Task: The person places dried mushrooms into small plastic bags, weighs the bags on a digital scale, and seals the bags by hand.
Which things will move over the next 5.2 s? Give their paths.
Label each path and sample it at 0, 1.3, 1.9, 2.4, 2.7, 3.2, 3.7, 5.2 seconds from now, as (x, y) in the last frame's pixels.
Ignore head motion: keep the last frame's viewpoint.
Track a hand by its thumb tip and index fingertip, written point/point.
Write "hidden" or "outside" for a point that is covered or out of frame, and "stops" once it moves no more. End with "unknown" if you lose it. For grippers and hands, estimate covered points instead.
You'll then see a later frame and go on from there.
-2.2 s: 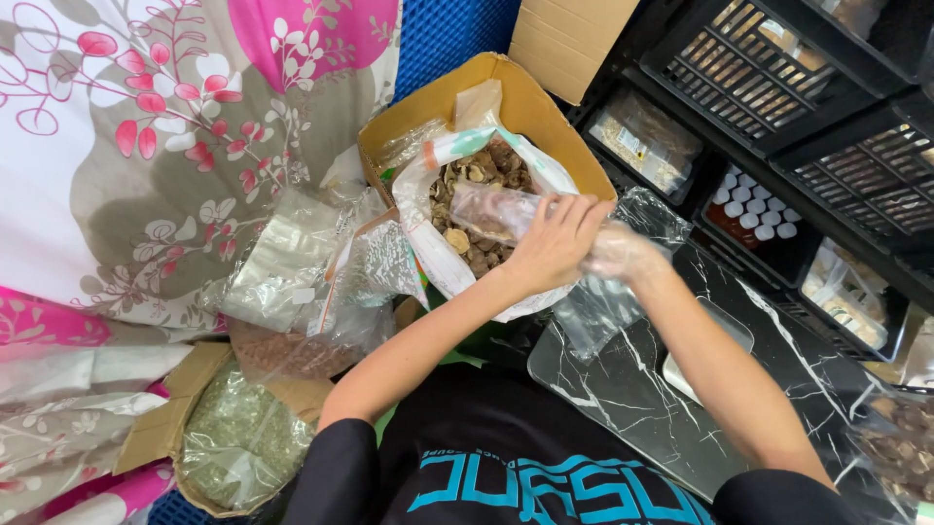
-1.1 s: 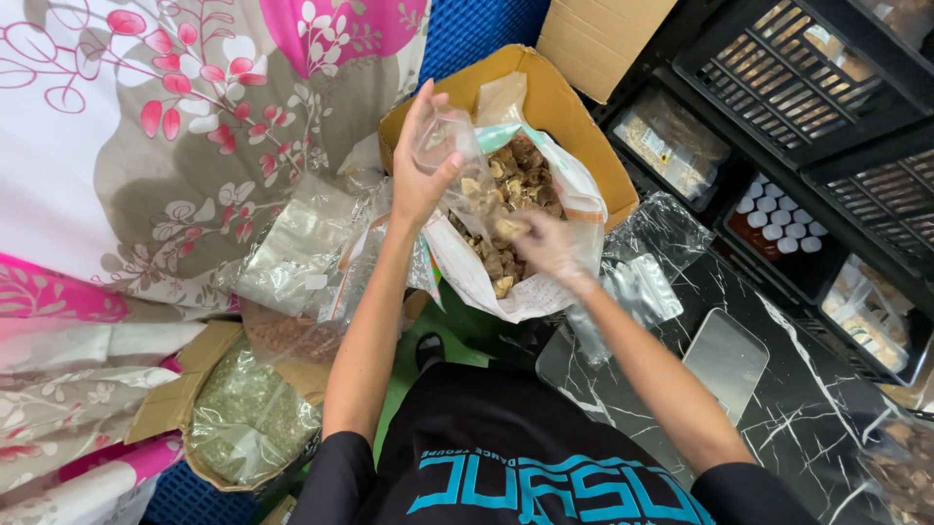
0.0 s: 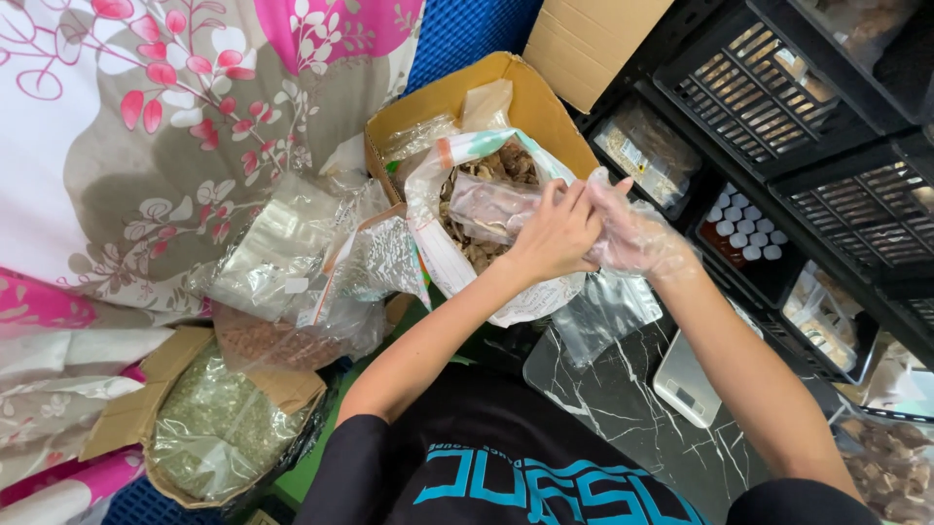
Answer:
clear zip bag for mushrooms: (504, 211) (496, 195) (518, 242) (522, 252) (526, 252) (542, 239) (714, 286) (773, 369)
left hand: (588, 256)/(592, 221) (517, 216)/(481, 138) (557, 233)/(563, 165) (544, 270)/(540, 234) (546, 263)/(544, 231) (536, 266)/(531, 208) (669, 324)/(686, 237) (527, 306)/(534, 296)
right hand: (560, 206)/(527, 209) (546, 209)/(557, 202) (558, 213)/(546, 194) (554, 216)/(537, 215) (553, 229)/(533, 227) (560, 226)/(542, 223) (743, 302)/(745, 305) (594, 322)/(589, 314)

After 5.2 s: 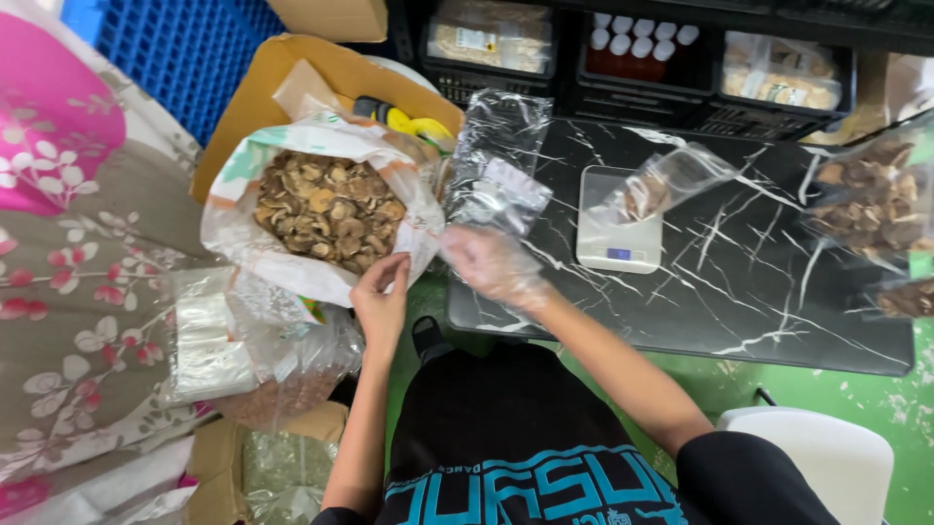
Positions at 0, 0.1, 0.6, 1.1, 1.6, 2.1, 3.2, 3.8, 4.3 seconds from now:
clear zip bag for mushrooms: (657, 187) (657, 187) (657, 187) (660, 186) (650, 192) (651, 206) (687, 181) (650, 183) (711, 171)
left hand: (405, 264)/(405, 252) (370, 264)/(368, 253) (361, 251)/(360, 244) (641, 192)/(651, 138) (669, 173)/(669, 155) (675, 143)/(677, 143) (693, 95)/(693, 91) (616, 185)/(599, 181) (619, 205)/(610, 193)
right hand: (444, 251)/(439, 245) (398, 256)/(382, 242) (495, 212)/(497, 199) (663, 196)/(699, 130) (681, 168)/(690, 159) (702, 164)/(712, 163) (738, 183)/(732, 190) (619, 209)/(656, 174) (693, 206)/(757, 170)

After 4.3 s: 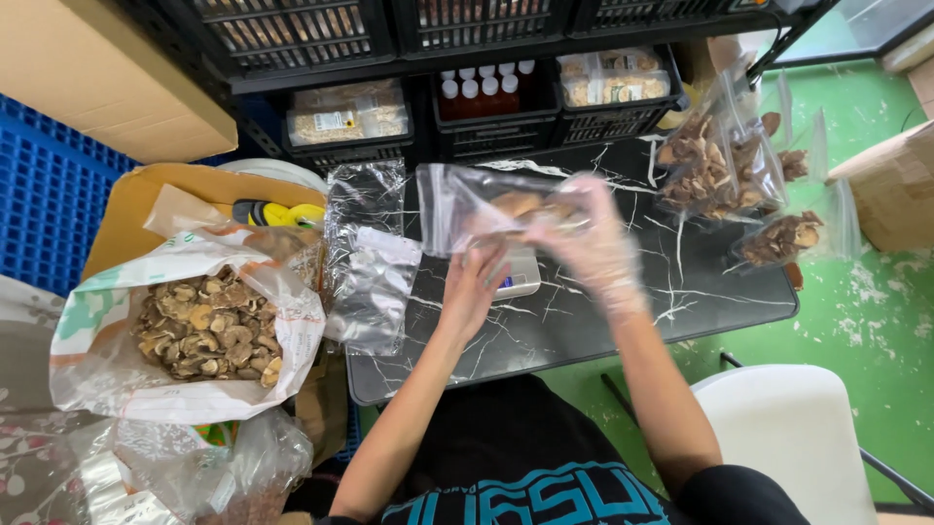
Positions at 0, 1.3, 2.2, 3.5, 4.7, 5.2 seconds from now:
clear zip bag for mushrooms: (504, 210) (535, 221) (552, 206) (747, 235) stops
clear zip bag for mushrooms: hidden hidden hidden (386, 278) (307, 342) (269, 302)
left hand: (478, 246)/(474, 235) (528, 216)/(514, 179) (501, 201)/(481, 182) (390, 301)/(389, 304) (354, 341)/(350, 342) (343, 301)/(343, 320)
right hand: (513, 240)/(561, 190) (496, 247)/(521, 173) (607, 218)/(611, 202) (455, 242)/(455, 240) (337, 358)/(306, 359) (351, 293)/(352, 286)

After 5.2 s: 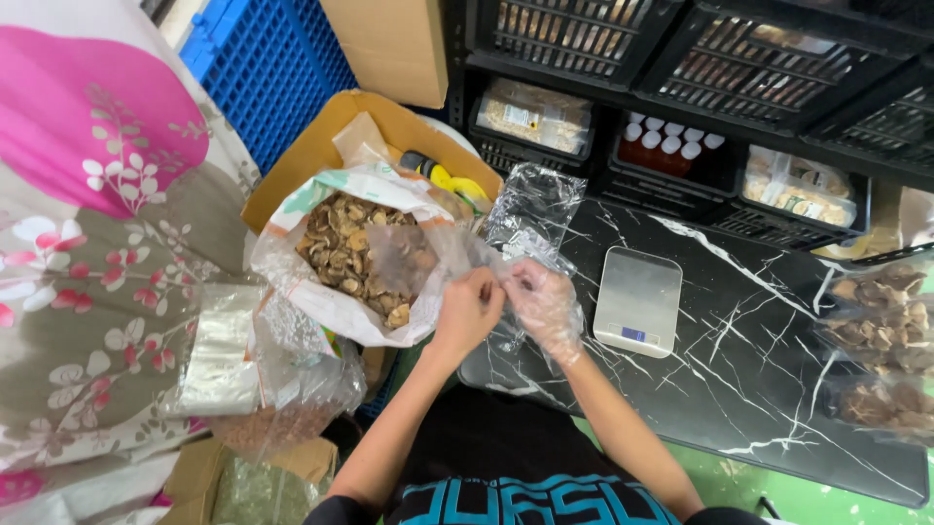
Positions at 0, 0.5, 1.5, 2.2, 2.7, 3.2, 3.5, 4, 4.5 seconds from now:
clear zip bag for mushrooms: (430, 257) (482, 240) (481, 263) (470, 273) (444, 296) (388, 262) (298, 262) (317, 257) (322, 258)
left hand: (495, 285)/(488, 302) (506, 288)/(502, 290) (445, 242)/(445, 244) (425, 252)/(410, 250) (392, 290)/(386, 292) (426, 250)/(377, 219) (343, 267)/(256, 235) (354, 269)/(286, 226) (328, 273)/(264, 239)
right hand: (499, 281)/(502, 274) (535, 266)/(545, 292) (510, 305)/(521, 262) (503, 309)/(514, 273) (507, 323)/(509, 284) (385, 263)/(390, 255) (363, 253)/(365, 227) (381, 292)/(367, 252) (389, 226)/(395, 229)

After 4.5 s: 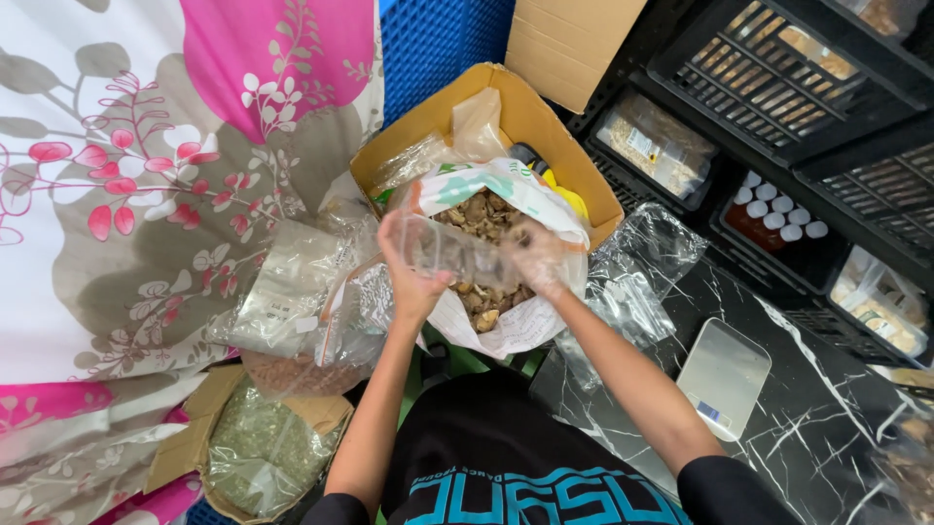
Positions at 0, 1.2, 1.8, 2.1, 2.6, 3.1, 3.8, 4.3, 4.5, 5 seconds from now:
clear zip bag for mushrooms: (452, 254) (521, 253) (523, 255) (520, 253) (519, 255) (473, 267) (503, 252) (521, 252) (528, 262) (527, 254)
handful of dried mushrooms: (524, 241) (572, 235) (547, 242) (548, 236) hidden hidden hidden hidden hidden hidden
handful of dried mushrooms: hidden hidden hidden hidden hidden hidden (571, 207) (508, 214) (524, 221) hidden
left hand: (461, 275)/(394, 211) (540, 288)/(507, 216) (550, 291)/(509, 217) (540, 288)/(505, 216) (542, 289)/(504, 218) (453, 245)/(446, 186) (538, 279)/(482, 202) (549, 279)/(501, 204) (552, 287)/(517, 218) (558, 288)/(514, 201)
right hand: (500, 226)/(502, 230) (543, 223)/(555, 217) (529, 234)/(529, 229) (551, 233)/(544, 230) (532, 246)/(508, 234) (510, 275)/(513, 235) (538, 196)/(545, 199) (533, 231)/(528, 221) (507, 234)/(508, 196) (533, 226)/(528, 218)

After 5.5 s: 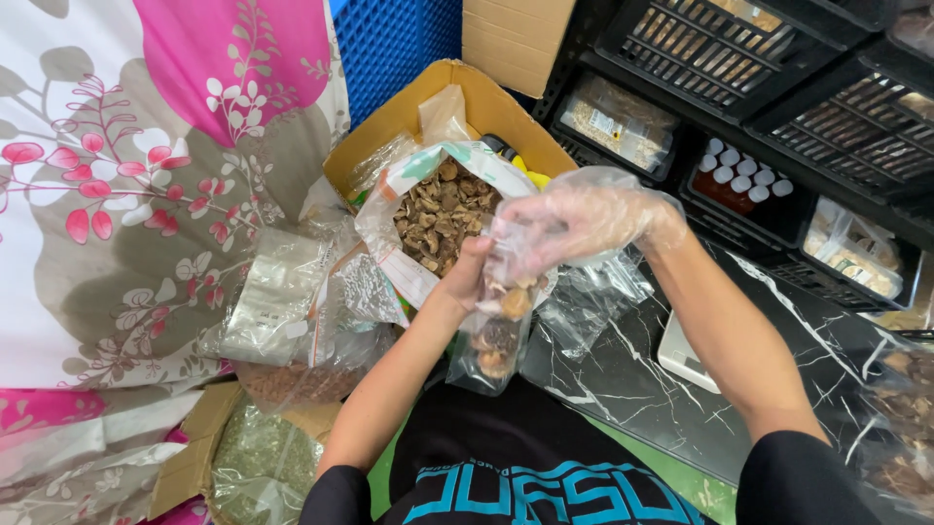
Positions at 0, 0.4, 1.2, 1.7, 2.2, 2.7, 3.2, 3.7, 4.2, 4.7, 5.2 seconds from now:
clear zip bag for mushrooms: (496, 318) (516, 302) (757, 313) (772, 318) (772, 318) (772, 318) (771, 321) (762, 318) (758, 322) stops
left hand: (493, 240)/(545, 226) (512, 196)/(544, 215) (652, 323)/(658, 293) (653, 307)/(659, 285) (653, 309)/(659, 288) (659, 307)/(665, 291) (660, 311)/(665, 294) (639, 298)/(645, 283) (612, 317)/(615, 300) (591, 323)/(593, 311) (644, 330)/(648, 312)
right hand: (524, 269)/(484, 248) (532, 253)/(542, 248) (780, 309)/(785, 311) outside (913, 366)/(901, 371) (898, 365)/(886, 368) (790, 324)/(788, 329) (786, 336)/(789, 337) (772, 289)/(779, 296) (853, 294)/(850, 284) (855, 401)/(870, 392)

